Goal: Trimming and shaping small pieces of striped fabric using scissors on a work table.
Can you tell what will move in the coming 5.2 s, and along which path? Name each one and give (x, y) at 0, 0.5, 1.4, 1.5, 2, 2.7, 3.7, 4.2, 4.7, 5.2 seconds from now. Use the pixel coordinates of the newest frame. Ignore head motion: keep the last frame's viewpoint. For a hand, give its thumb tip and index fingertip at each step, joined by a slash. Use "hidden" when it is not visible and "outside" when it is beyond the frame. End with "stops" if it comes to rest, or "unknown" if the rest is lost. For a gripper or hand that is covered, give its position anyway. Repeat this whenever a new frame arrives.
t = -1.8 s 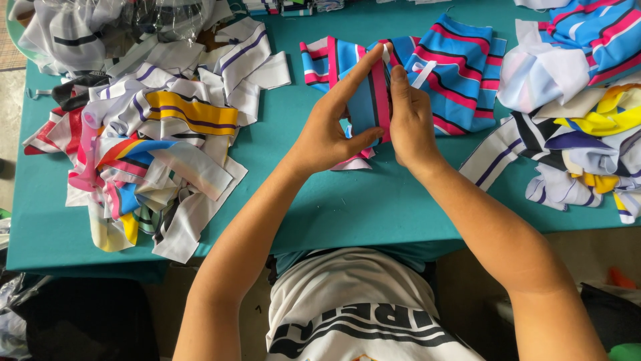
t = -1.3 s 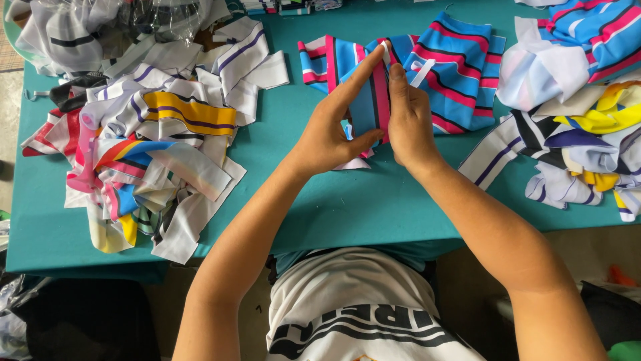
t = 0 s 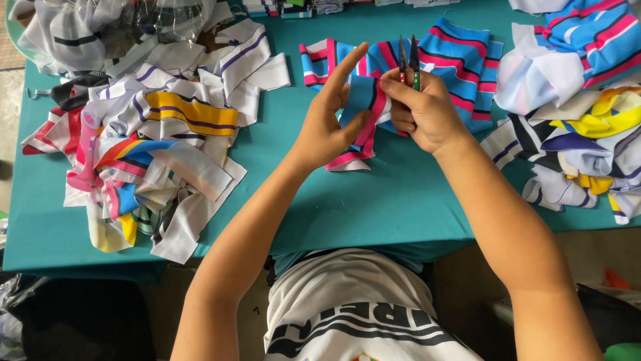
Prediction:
small thread snips: (409, 66) (415, 66) (393, 76) (406, 67) (388, 88) (381, 87) hidden hidden hidden hidden
narrow blue and pink striped fabric strip: (362, 110) (362, 110) (358, 113) (366, 113) (357, 121) (351, 112) (354, 99) stops
left hand: (367, 114)/(364, 48) (365, 102)/(371, 103) (348, 76)/(358, 68) (360, 89)/(355, 52) (363, 91)/(359, 58) (344, 88)/(336, 43) (366, 99)/(355, 56) (368, 102)/(357, 57) (370, 104)/(360, 57) (372, 107)/(361, 59)
right hand: (383, 81)/(384, 88) (380, 86)/(381, 74) (370, 96)/(380, 100) (380, 85)/(387, 91) (363, 98)/(371, 104) (392, 72)/(369, 110) (378, 82)/(383, 115) stops

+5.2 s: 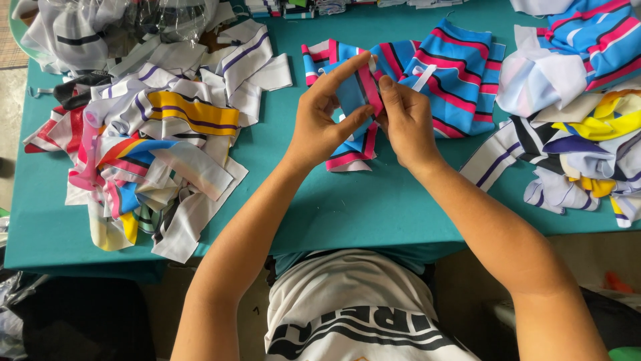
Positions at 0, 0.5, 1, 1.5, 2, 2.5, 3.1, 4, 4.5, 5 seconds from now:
narrow blue and pink striped fabric strip: (360, 98) (364, 102) (363, 102) (362, 102) (365, 103) (366, 103) (366, 104) (370, 106) stops
left hand: (375, 108)/(364, 59) (380, 113)/(370, 61) (379, 113)/(371, 61) (378, 111)/(366, 57) (381, 114)/(372, 59) (383, 117)/(373, 59) (383, 117)/(375, 57) (389, 124)/(378, 57) (391, 127)/(378, 56) (393, 131)/(381, 58)
right hand: (384, 82)/(387, 115) (387, 81)/(393, 114) (389, 80)/(394, 114) (387, 82)/(391, 116) (389, 80)/(391, 115) (391, 80)/(390, 113) (392, 79)/(392, 114) (396, 77)/(394, 113) (399, 75)/(390, 108) (402, 74)/(394, 109)

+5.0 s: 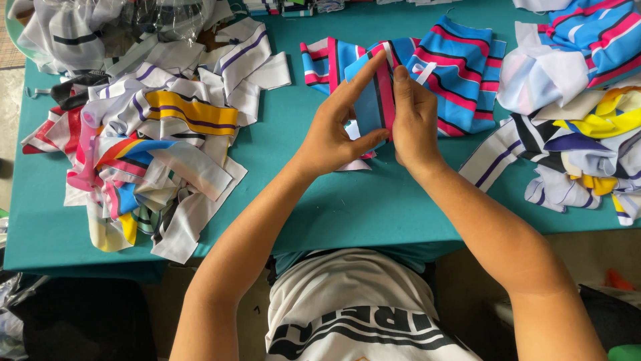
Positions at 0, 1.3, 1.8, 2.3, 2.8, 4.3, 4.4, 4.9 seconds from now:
small thread snips: hidden hidden hidden hidden (394, 84) (397, 71) (397, 74) (395, 89)
narrow blue and pink striped fabric strip: (373, 106) (377, 108) (378, 109) (377, 111) (357, 114) (357, 129) (356, 128) (350, 124)
long white fabric edge trimming: hidden hidden hidden hidden (382, 76) (375, 100) (375, 103) (370, 109)
left hand: (393, 130)/(381, 56) (390, 135)/(384, 58) (391, 137)/(387, 63) (390, 138)/(388, 66) (378, 101)/(374, 63) (366, 92)/(373, 92) (363, 86)/(371, 91) (349, 81)/(351, 63)
right hand: (402, 72)/(394, 108) (407, 69)/(403, 110) (408, 68)/(396, 105) (409, 67)/(391, 102) (407, 67)/(395, 109) (376, 80)/(381, 91) (370, 84)/(374, 91) (403, 65)/(374, 98)

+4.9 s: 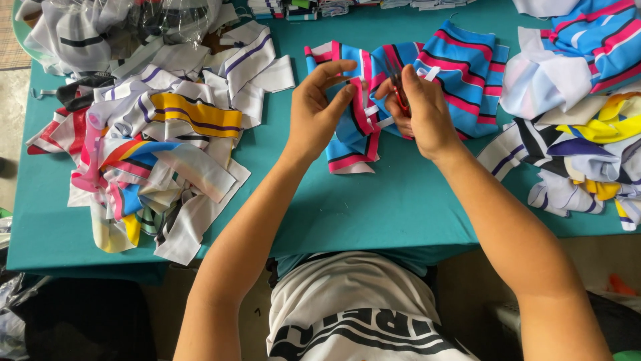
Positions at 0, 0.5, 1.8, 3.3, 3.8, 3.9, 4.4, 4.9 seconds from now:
small thread snips: (399, 92) (369, 102) (371, 96) (373, 93) (373, 92) (373, 91) (372, 94) (370, 99)
left hand: (353, 85)/(355, 66) (349, 81)/(348, 63) (356, 86)/(352, 69) (362, 90)/(356, 72) (367, 93)/(357, 71) (366, 91)/(356, 70) stops
right hand: (406, 69)/(377, 101) (375, 90)/(376, 119) (379, 90)/(379, 119) (379, 91)/(380, 121) (381, 90)/(384, 121) (380, 91)/(384, 123) stops

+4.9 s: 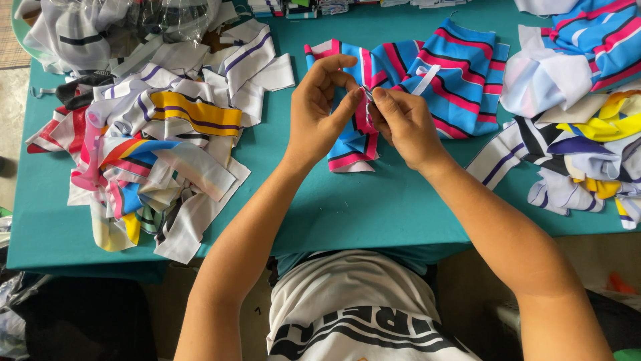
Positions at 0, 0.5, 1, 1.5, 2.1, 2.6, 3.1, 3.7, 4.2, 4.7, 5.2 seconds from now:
small thread snips: (370, 97) (369, 99) (392, 91) (405, 88) (445, 61) (390, 116) (449, 60) (447, 62) (440, 68) (414, 82) (386, 106)
narrow blue and pink striped fabric strip: (357, 122) (357, 125) (356, 126) (357, 134) (349, 126) (349, 137) (362, 144) (366, 143) (362, 143) (357, 143) (355, 143)
thin white fabric trimming: (427, 79) (427, 79) (427, 79) (427, 79) (427, 79) (427, 79) (410, 71) (411, 97) (403, 106) (386, 97) (365, 111)
long white fabric edge trimming: (368, 108) (369, 111) (374, 92) (377, 108) (398, 101) (367, 120) (394, 104) (397, 108) (386, 108) (374, 97) (361, 111)
left hand: (362, 89)/(356, 65) (361, 91)/(356, 64) (356, 87)/(354, 61) (370, 103)/(371, 66) (325, 84)/(332, 65) (346, 90)/(349, 83) (394, 139)/(392, 144) (401, 140)/(379, 150) (405, 138)/(395, 142) (359, 92)/(366, 86) (351, 111)/(361, 78)
right hand: (376, 92)/(384, 123) (372, 95)/(385, 127) (398, 75)/(385, 107) (380, 104)/(376, 85) (426, 65)/(424, 69) (376, 123)/(377, 114) (418, 72)/(417, 76) (413, 76)/(413, 73) (402, 82)/(403, 77) (396, 83)/(392, 82) (369, 110)/(374, 92)

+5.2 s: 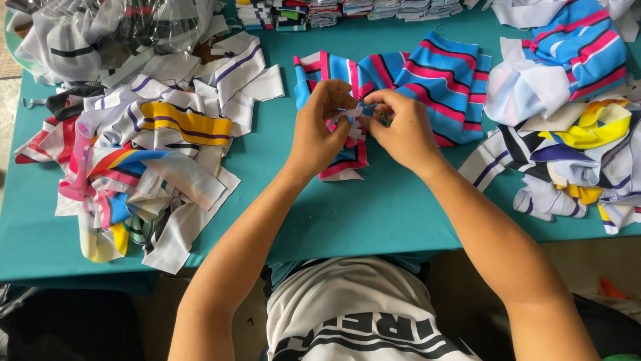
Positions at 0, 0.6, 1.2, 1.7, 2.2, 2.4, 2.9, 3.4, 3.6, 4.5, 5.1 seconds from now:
small thread snips: (377, 115) (376, 121) (542, 14) (377, 117) (382, 101) (384, 95) (427, 60) (405, 107) (408, 98) (439, 60) (411, 59)
narrow blue and pink striped fabric strip: (347, 151) (339, 147) (342, 151) (346, 115) (292, 85) (214, 75) (199, 110) stops
large blue and pink striped fabric piece: (415, 85) (415, 85) (415, 85) (415, 85) (388, 93) (389, 91) (401, 98) (365, 101) (368, 101) (358, 86) (347, 81)
left hand: (342, 120)/(351, 88) (325, 110)/(335, 101) (346, 176)/(341, 145) (350, 108)/(343, 99) (279, 90)/(285, 74) (201, 71)/(205, 63) (364, 121)/(350, 116) (294, 74)/(281, 94) (288, 70)/(289, 93) (313, 85)/(322, 84) (331, 72)/(315, 92)
right hand: (360, 120)/(365, 102) (356, 124)/(358, 117) (506, 9)/(529, 9) (349, 128)/(355, 121) (362, 125)/(379, 75) (375, 110)/(379, 89) (404, 70)/(400, 70) (380, 132)/(387, 119) (401, 100)/(397, 102) (425, 61)/(428, 50) (401, 60)/(401, 55)

